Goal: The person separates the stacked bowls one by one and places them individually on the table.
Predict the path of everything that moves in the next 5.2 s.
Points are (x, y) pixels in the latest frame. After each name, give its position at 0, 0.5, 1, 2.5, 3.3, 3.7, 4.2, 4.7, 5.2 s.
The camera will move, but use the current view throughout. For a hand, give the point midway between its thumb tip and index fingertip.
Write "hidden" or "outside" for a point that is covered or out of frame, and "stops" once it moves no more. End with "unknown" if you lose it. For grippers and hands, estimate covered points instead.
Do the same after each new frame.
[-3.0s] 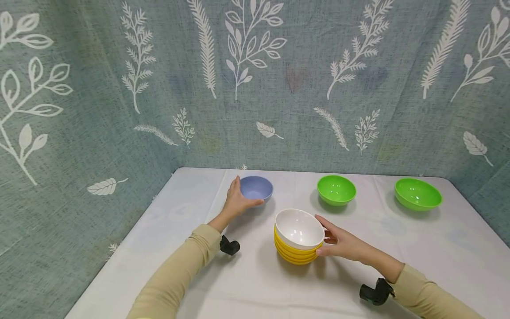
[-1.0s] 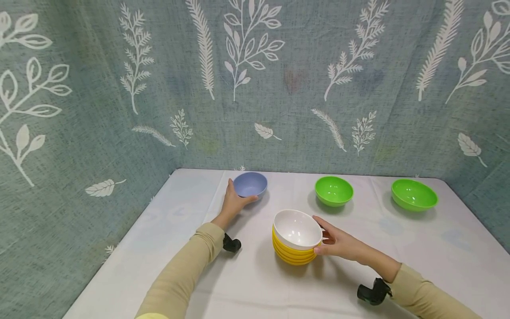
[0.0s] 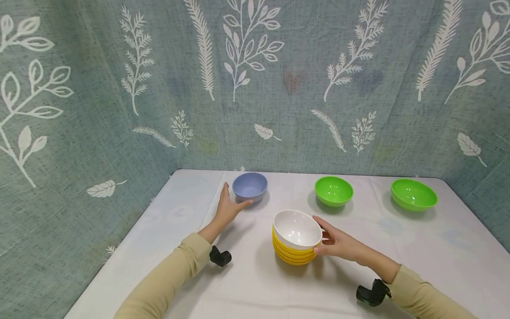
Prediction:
white bowl: (298, 229) (298, 229) (298, 229) (298, 229) (298, 229) (298, 229) (297, 227) (296, 223) (291, 216)
left hand: (229, 190) (231, 195) (235, 200) (274, 218) (280, 219) (279, 221) (279, 219) (277, 216) (272, 209)

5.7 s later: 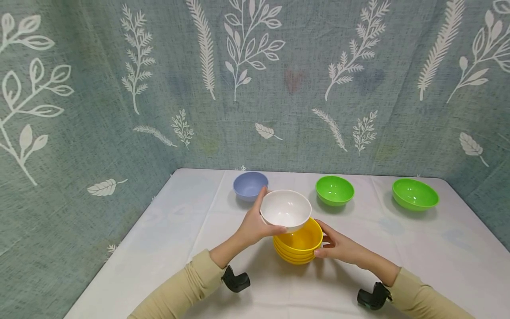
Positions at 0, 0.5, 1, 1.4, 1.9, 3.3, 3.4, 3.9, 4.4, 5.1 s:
white bowl: (286, 210) (277, 203) (264, 196) (254, 193) (243, 189) (216, 180) (215, 180) (209, 179) (206, 183) (202, 190)
left hand: (267, 203) (258, 197) (246, 192) (236, 190) (225, 186) (199, 177) (198, 177) (193, 176) (190, 179) (187, 185)

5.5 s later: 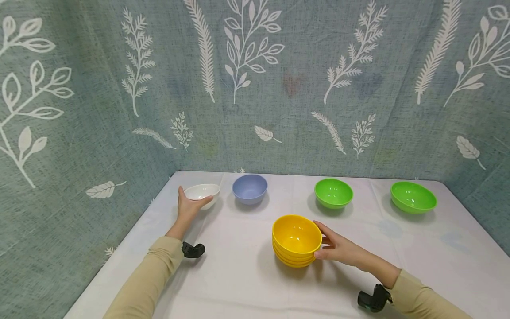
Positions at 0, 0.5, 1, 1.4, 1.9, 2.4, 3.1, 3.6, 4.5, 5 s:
left hand: (185, 190) (184, 191) (184, 194) (183, 192) (184, 191) (185, 188) (212, 191) (236, 208) (269, 236) (275, 239)

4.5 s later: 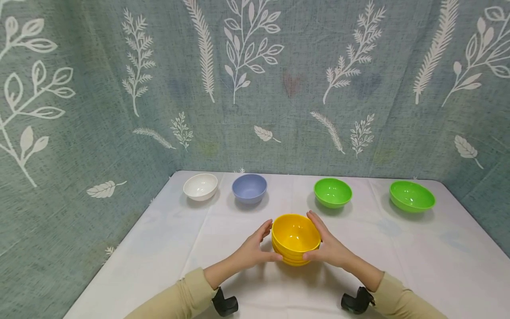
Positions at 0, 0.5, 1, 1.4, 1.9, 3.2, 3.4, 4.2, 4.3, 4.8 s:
yellow bowl: (296, 235) (296, 235) (297, 234) (307, 223) (333, 213) (408, 218) (417, 221) (434, 234) (434, 235) (436, 241)
right hand: (293, 232) (293, 233) (294, 232) (304, 222) (331, 213) (408, 218) (416, 220) (434, 233) (435, 234) (436, 239)

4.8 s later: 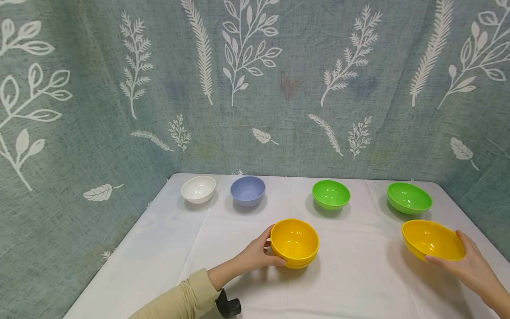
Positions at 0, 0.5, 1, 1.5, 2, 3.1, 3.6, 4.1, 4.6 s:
right hand: (434, 240) (433, 243) (433, 244) (432, 245) (432, 247) (411, 226) (384, 222) (358, 222) (339, 219)

